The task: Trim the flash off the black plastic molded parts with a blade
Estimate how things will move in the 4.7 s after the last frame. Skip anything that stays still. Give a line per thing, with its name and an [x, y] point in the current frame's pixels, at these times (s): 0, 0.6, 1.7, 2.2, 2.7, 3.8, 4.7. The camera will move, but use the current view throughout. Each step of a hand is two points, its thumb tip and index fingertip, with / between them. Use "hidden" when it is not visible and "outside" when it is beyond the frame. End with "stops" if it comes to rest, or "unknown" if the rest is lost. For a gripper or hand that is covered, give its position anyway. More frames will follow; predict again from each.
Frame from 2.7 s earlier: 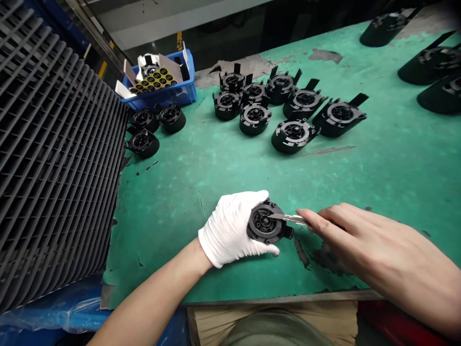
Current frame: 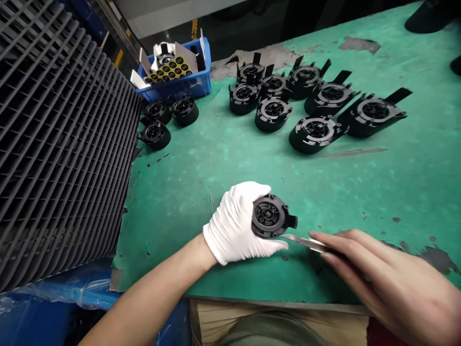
black round plastic molded part: [269, 216] [271, 220] [271, 223] [270, 229] [267, 224] [273, 232] [275, 234]
metal trimming knife: [314, 244] [306, 229] [323, 222] [324, 220] [323, 212] [302, 212] [302, 231]
left hand: [286, 252]/[268, 188] [289, 261]/[272, 199] [256, 219]/[276, 193] [276, 221]/[263, 191] [288, 268]/[268, 193] [272, 252]/[288, 205] [291, 284]/[285, 207]
right hand: [327, 258]/[305, 234] [327, 252]/[305, 223] [345, 239]/[325, 216] [343, 228]/[318, 210] [337, 228]/[324, 204] [335, 209]/[302, 203] [349, 247]/[304, 218]

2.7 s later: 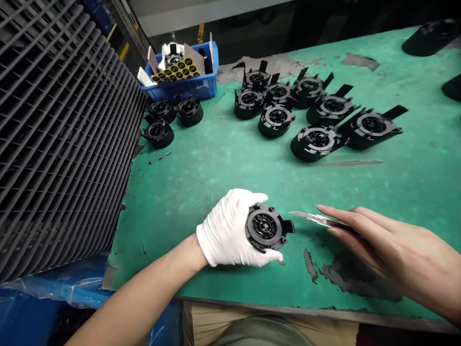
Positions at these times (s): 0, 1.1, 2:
black round plastic molded part: [265, 228] [272, 236] [273, 238]
metal trimming knife: [321, 219] [301, 218] [300, 236]
left hand: [284, 272]/[268, 197] [270, 256]/[287, 211] [287, 288]/[283, 212]
right hand: [333, 235]/[321, 211] [333, 217]/[301, 209] [344, 254]/[303, 224]

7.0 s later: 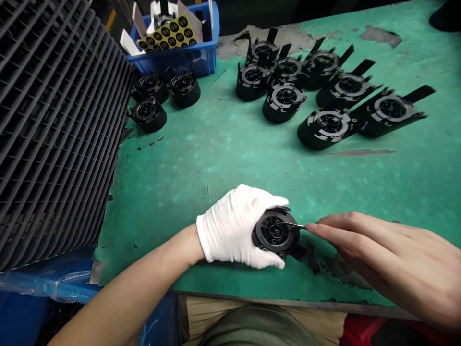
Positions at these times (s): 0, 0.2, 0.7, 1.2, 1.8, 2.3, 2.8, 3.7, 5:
black round plastic molded part: [277, 232] [276, 231] [277, 231] [276, 232] [276, 231] [275, 229] [276, 233] [270, 218] [269, 216]
metal trimming knife: [301, 227] [296, 227] [295, 219] [294, 221] [290, 220] [287, 213] [332, 230] [298, 228] [296, 226]
left hand: [290, 275]/[289, 206] [292, 278]/[287, 210] [291, 272]/[286, 214] [288, 272]/[281, 219] [288, 267]/[289, 198] [277, 267]/[279, 183] [282, 269]/[303, 214] [293, 272]/[274, 206] [282, 263]/[270, 196]
right hand: [351, 246]/[301, 227] [338, 244]/[300, 226] [333, 225]/[301, 218] [335, 221]/[297, 222] [332, 212]/[294, 218] [329, 210]/[287, 213] [341, 240]/[319, 218] [337, 246]/[300, 222] [362, 251]/[302, 219]

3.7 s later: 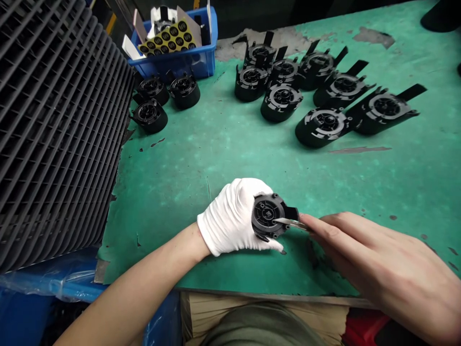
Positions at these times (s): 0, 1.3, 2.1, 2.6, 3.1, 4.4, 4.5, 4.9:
black round plastic molded part: [269, 215] [268, 213] [269, 214] [274, 217] [288, 238] stops
metal trimming knife: [297, 224] [295, 222] [295, 226] [317, 226] [323, 243] [320, 246] [320, 245] [312, 239]
left hand: [293, 267]/[273, 203] [282, 259]/[269, 193] [291, 253]/[258, 195] [295, 267]/[255, 211] [297, 282]/[289, 208] [300, 276]/[294, 211] stops
right hand: [335, 240]/[299, 218] [359, 245]/[300, 215] [354, 265]/[302, 222] [341, 252]/[313, 220] [353, 266]/[323, 233] [354, 270]/[317, 233] [357, 271]/[317, 227] [370, 285]/[325, 232]

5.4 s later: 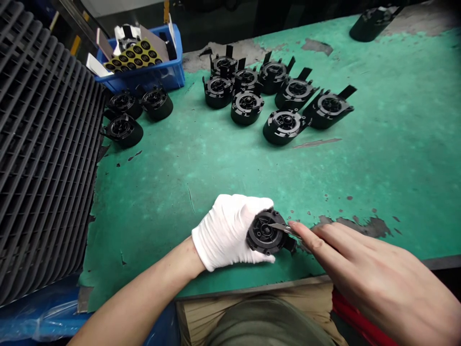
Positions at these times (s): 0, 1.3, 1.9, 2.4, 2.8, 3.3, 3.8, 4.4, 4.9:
black round plastic molded part: [267, 232] [267, 232] [267, 231] [267, 231] [267, 230] [248, 220] [241, 217] stops
metal trimming knife: [287, 229] [292, 230] [293, 222] [289, 222] [302, 220] [313, 208] [269, 214] [268, 209] [267, 209]
left hand: [279, 264]/[271, 209] [272, 255]/[274, 213] [271, 257]/[274, 205] [270, 255]/[274, 207] [272, 259]/[276, 206] [250, 207]/[246, 182] [261, 246]/[238, 205] [265, 242]/[246, 209] [264, 240]/[245, 207]
right hand: [334, 256]/[291, 220] [351, 251]/[299, 219] [330, 221]/[288, 212] [327, 216]/[286, 213] [333, 214]/[298, 209] [326, 219]/[305, 198] [292, 217]/[272, 209] [299, 207]/[269, 205] [300, 198]/[264, 205]

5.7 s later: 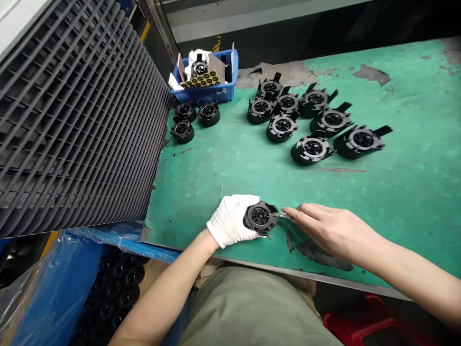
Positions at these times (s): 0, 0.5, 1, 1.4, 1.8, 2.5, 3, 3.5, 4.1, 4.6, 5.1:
black round plastic molded part: [259, 217] [259, 218] [260, 217] [259, 217] [260, 217] [259, 206] [259, 207] [260, 208] [261, 207] [260, 207] [259, 204]
metal trimming knife: [282, 215] [281, 224] [282, 219] [282, 222] [282, 224] [288, 212] [280, 214] [279, 210] [285, 211] [288, 207] [283, 205]
left hand: [272, 236]/[262, 206] [275, 236]/[262, 211] [275, 236]/[261, 211] [274, 237]/[262, 210] [273, 235]/[262, 207] [266, 229]/[246, 204] [275, 229]/[260, 193] [273, 228]/[261, 195] [275, 228]/[263, 196] [273, 226]/[262, 196] [273, 229]/[255, 183]
right hand: [306, 218]/[283, 211] [310, 229]/[279, 216] [315, 230]/[285, 215] [315, 234]/[284, 218] [315, 237]/[282, 219] [300, 222]/[285, 206] [302, 224]/[282, 213] [306, 218]/[282, 208] [303, 221]/[285, 207] [291, 206]/[273, 194] [289, 211]/[275, 200]

